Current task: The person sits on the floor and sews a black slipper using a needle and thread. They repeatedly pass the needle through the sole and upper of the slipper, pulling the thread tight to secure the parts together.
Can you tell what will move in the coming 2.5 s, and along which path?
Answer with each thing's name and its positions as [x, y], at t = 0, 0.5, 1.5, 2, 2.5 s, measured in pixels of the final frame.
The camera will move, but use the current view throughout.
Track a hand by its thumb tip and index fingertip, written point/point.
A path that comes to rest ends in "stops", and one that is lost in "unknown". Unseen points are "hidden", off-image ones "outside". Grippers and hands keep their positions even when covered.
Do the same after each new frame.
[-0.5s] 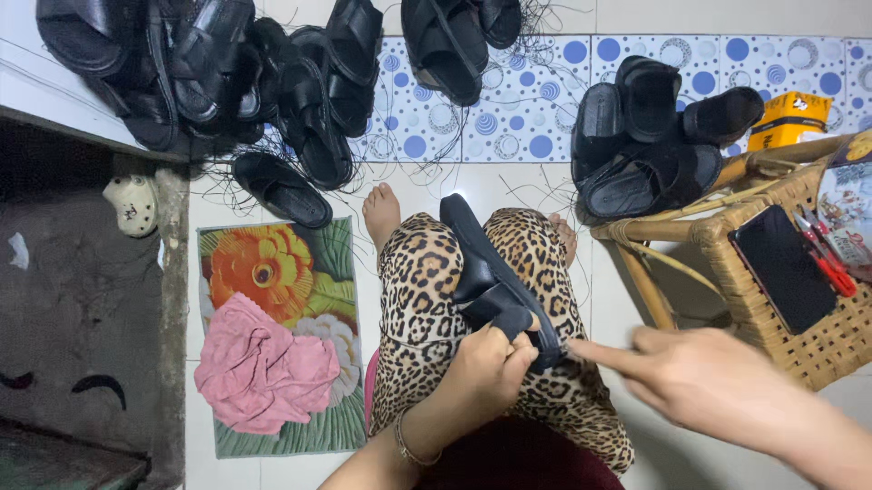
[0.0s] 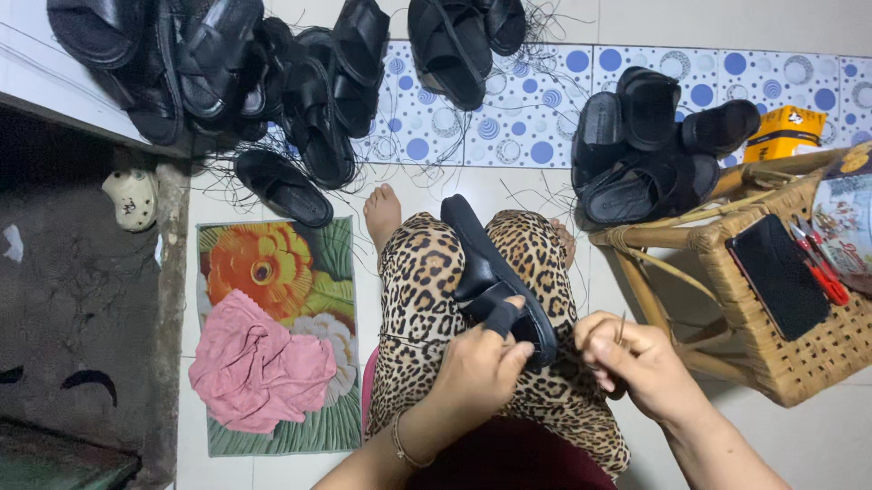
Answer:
sewing needle awl with thread: [619, 336] [609, 343] [569, 378] [646, 338] [579, 356]
left hand: [525, 347]/[518, 300] [514, 342]/[509, 303] [509, 363]/[518, 332] [475, 361]/[496, 369] [379, 279]/[407, 302]
right hand: [594, 344]/[593, 364] [585, 354]/[582, 369] [558, 357]/[558, 354] [626, 319]/[625, 299] [574, 319]/[570, 361]

